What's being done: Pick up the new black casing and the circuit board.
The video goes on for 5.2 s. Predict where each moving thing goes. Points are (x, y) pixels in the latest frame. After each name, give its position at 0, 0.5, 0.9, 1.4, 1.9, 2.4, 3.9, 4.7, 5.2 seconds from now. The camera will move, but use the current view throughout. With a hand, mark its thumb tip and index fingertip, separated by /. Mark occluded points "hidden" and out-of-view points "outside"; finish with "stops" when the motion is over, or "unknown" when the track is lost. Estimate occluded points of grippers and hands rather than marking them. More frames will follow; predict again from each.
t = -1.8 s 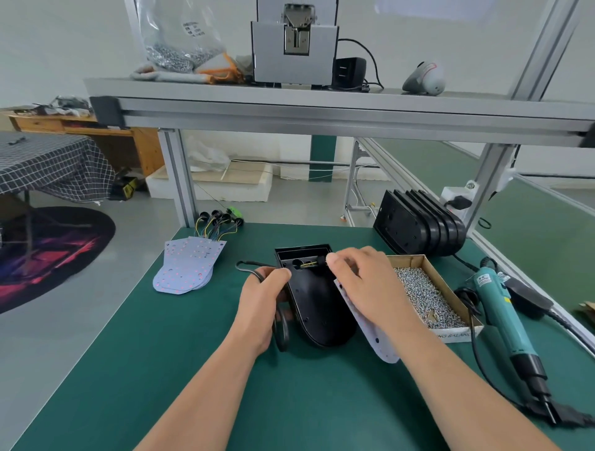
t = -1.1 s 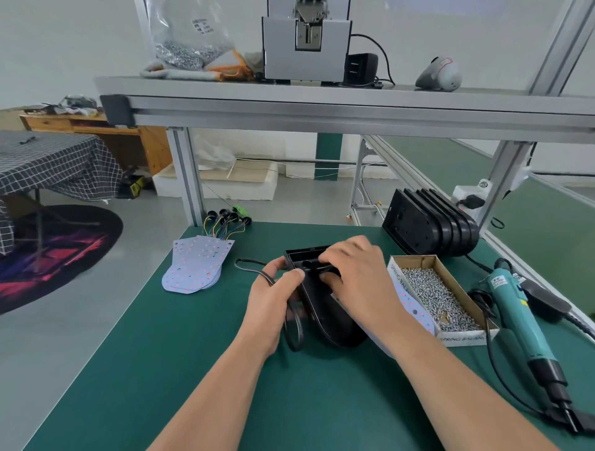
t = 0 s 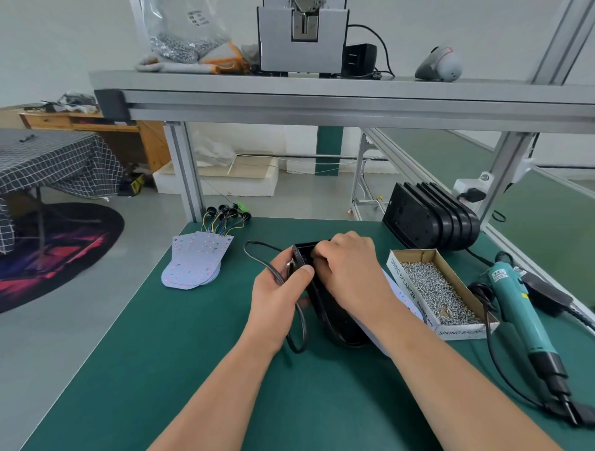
black casing with cable: (327, 299) (331, 300) (327, 296) (328, 294) (317, 290) (329, 297) (340, 312) (342, 323) (345, 320)
white LED circuit board: (383, 314) (377, 321) (372, 325) (369, 322) (361, 318) (370, 325) (339, 313) (342, 325) (345, 322)
left hand: (307, 270)/(315, 253) (310, 274)/(321, 257) (306, 272)/(317, 250) (306, 274)/(318, 247) (301, 273)/(309, 252) (306, 274)/(316, 262) (327, 277)/(320, 259) (335, 283)/(335, 266) (334, 285)/(330, 261)
right hand: (319, 255)/(320, 261) (316, 255)/(324, 265) (320, 256)/(320, 250) (316, 256)/(308, 263) (327, 250)/(317, 245) (368, 293)/(367, 278) (364, 273)/(364, 260) (360, 289)/(350, 282) (363, 276)/(371, 296)

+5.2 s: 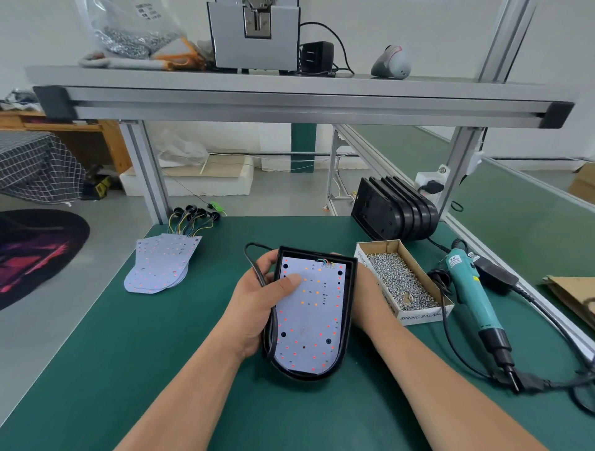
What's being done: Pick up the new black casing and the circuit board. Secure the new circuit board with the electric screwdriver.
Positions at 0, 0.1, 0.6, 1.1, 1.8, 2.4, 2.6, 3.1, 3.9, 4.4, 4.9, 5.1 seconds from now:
black casing with cable: (311, 312) (310, 312) (304, 309) (303, 308) (308, 286) (345, 251) (344, 254) (314, 299) (315, 302) (318, 308) stops
white LED circuit board: (311, 314) (311, 314) (303, 310) (302, 310) (309, 288) (343, 253) (342, 256) (315, 302) (319, 305) (320, 311) (323, 311) (326, 312)
left hand: (298, 279)/(296, 256) (298, 280)/(295, 258) (295, 277)/(295, 262) (290, 278)/(291, 263) (289, 300)/(295, 277) (272, 277)/(270, 269) (262, 278)/(259, 291) (276, 298)/(289, 285) (263, 276)/(254, 263) (288, 283)/(282, 260) (294, 287)/(283, 258) (293, 283)/(282, 254)
right hand: (328, 269)/(335, 287) (333, 278)/(332, 288) (318, 273)/(317, 257) (316, 273)/(320, 260) (317, 294)/(316, 266) (346, 265)/(345, 244) (348, 266)/(346, 243) (327, 305)/(318, 273) (327, 308)/(320, 289) (325, 289)/(338, 270) (463, 297)/(482, 286) (458, 320)/(478, 315)

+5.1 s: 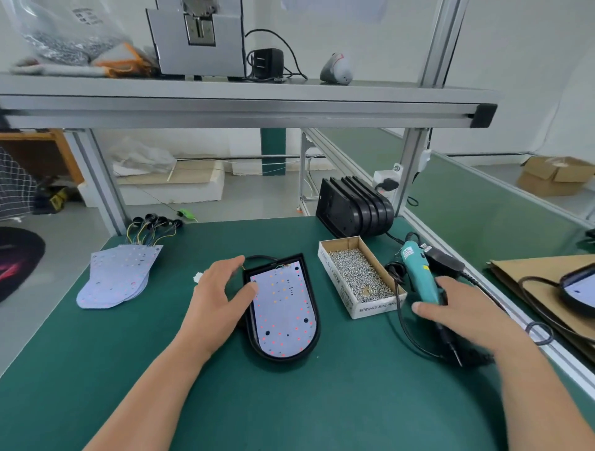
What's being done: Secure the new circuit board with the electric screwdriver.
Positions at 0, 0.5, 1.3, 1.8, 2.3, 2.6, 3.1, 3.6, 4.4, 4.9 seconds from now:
teal electric screwdriver: (426, 288) (455, 259) (452, 257) (452, 257) (449, 258) (442, 261) (384, 236) (367, 244) (365, 252) (365, 253)
small silver screw: hidden hidden hidden hidden hidden (337, 283) (279, 294) (288, 318) (294, 320) (294, 320)
left hand: (254, 285)/(244, 258) (310, 281)/(317, 273) (359, 286)/(364, 292) (355, 283)/(362, 290) (363, 264)/(369, 270) (341, 280)/(346, 279) (277, 299)/(277, 302) (279, 316)/(282, 321) (285, 322)/(289, 332) (289, 324)/(292, 335)
right hand: (412, 307)/(430, 301) (452, 255)/(434, 255) (437, 260)/(430, 250) (437, 262)/(429, 250) (433, 263)/(426, 251) (425, 264)/(416, 246) (362, 222)/(359, 211) (355, 219)/(351, 217) (348, 228)/(352, 234) (348, 230)/(352, 236)

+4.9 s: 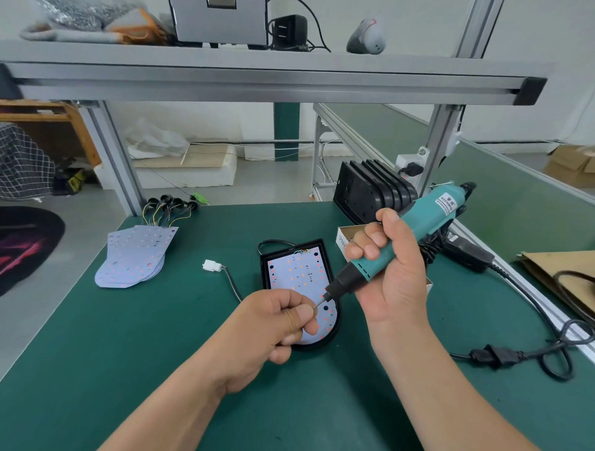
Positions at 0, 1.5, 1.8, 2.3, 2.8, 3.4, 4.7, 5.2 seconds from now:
white LED circuit board: (301, 289) (301, 289) (301, 289) (301, 289) (303, 297) (307, 300) (301, 299) (303, 296)
teal electric screwdriver: (400, 239) (396, 240) (394, 245) (386, 249) (396, 245) (378, 239) (348, 232) (394, 240)
small silver screw: (315, 308) (321, 316) (322, 316) (315, 316) (318, 316) (309, 321) (300, 326) hidden
left hand: (309, 311)/(313, 323) (310, 319)/(315, 328) (314, 321)/(320, 331) (310, 304)/(317, 322) (294, 296)/(289, 291) (302, 294)/(299, 276) (294, 295)/(281, 307) (263, 279)/(278, 262)
right hand: (377, 214)/(380, 221) (370, 216)/(373, 222) (373, 220)/(375, 226) (366, 223)/(367, 230) (371, 223)/(376, 231) (344, 231)/(352, 234) (304, 250)/(304, 241) (371, 220)/(371, 225)

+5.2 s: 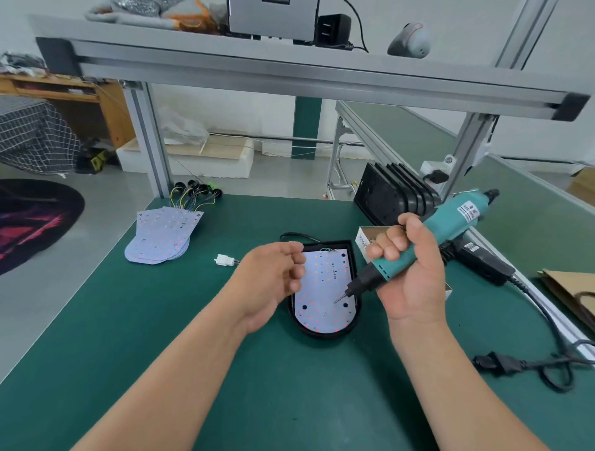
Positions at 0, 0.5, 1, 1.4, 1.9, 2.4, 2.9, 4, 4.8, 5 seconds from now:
black casing with cable: (324, 288) (324, 288) (324, 288) (324, 288) (324, 288) (324, 288) (324, 288) (324, 288) (329, 290) (342, 291)
white LED circuit board: (324, 290) (324, 290) (324, 290) (324, 290) (324, 290) (324, 290) (324, 290) (324, 290) (328, 291) (343, 294)
teal electric screwdriver: (423, 241) (433, 241) (438, 240) (440, 239) (440, 239) (441, 237) (443, 234) (429, 244) (436, 244) (434, 245)
left hand: (288, 268)/(303, 253) (320, 264)/(322, 277) (338, 288)/(339, 289) (339, 293)/(342, 287) (338, 293)/(341, 286) (339, 294)/(339, 287) (335, 291)/(334, 283) (328, 272)/(335, 277) (308, 270)/(312, 268) (333, 292)/(334, 280)
right hand: (401, 220)/(401, 224) (416, 216)/(417, 219) (422, 212)/(422, 218) (424, 212)/(424, 217) (422, 212)/(423, 218) (420, 211)/(422, 218) (424, 207)/(420, 216) (423, 215)/(414, 223) (431, 215)/(423, 223) (431, 214)/(424, 222)

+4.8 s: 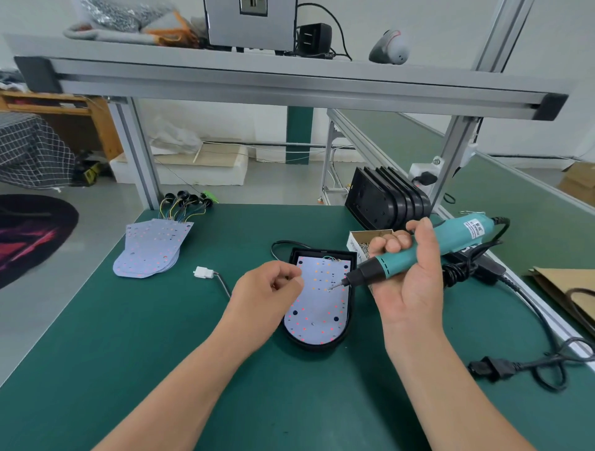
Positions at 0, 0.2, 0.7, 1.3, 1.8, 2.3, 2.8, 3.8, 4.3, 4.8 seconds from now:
black casing with cable: (319, 298) (331, 299) stops
white LED circuit board: (318, 299) (332, 302) (332, 302) (332, 302) (332, 302) (332, 302) (332, 302) (330, 302) stops
teal electric screwdriver: (423, 248) (421, 249) (418, 248) (418, 239) (412, 243) (409, 246) (410, 248) (417, 227) (390, 215) (385, 215)
small silver screw: (332, 287) (329, 290) (327, 293) (315, 305) (314, 304) (315, 305) (316, 304) (327, 271) (313, 265) (313, 267)
left hand: (297, 278)/(302, 276) (322, 300)/(323, 288) (323, 297)/(326, 302) (314, 305)/(316, 314) (314, 305)/(311, 314) (317, 307)/(309, 317) (321, 304)/(318, 305) (303, 294)/(282, 302) stops
right hand: (417, 219)/(409, 228) (416, 218)/(410, 227) (411, 220)/(405, 227) (385, 221)/(385, 228) (385, 221)/(386, 231) (381, 225)/(385, 233) (390, 224)/(389, 231) (392, 203)/(397, 212) (365, 199)/(370, 204) (358, 202)/(364, 205)

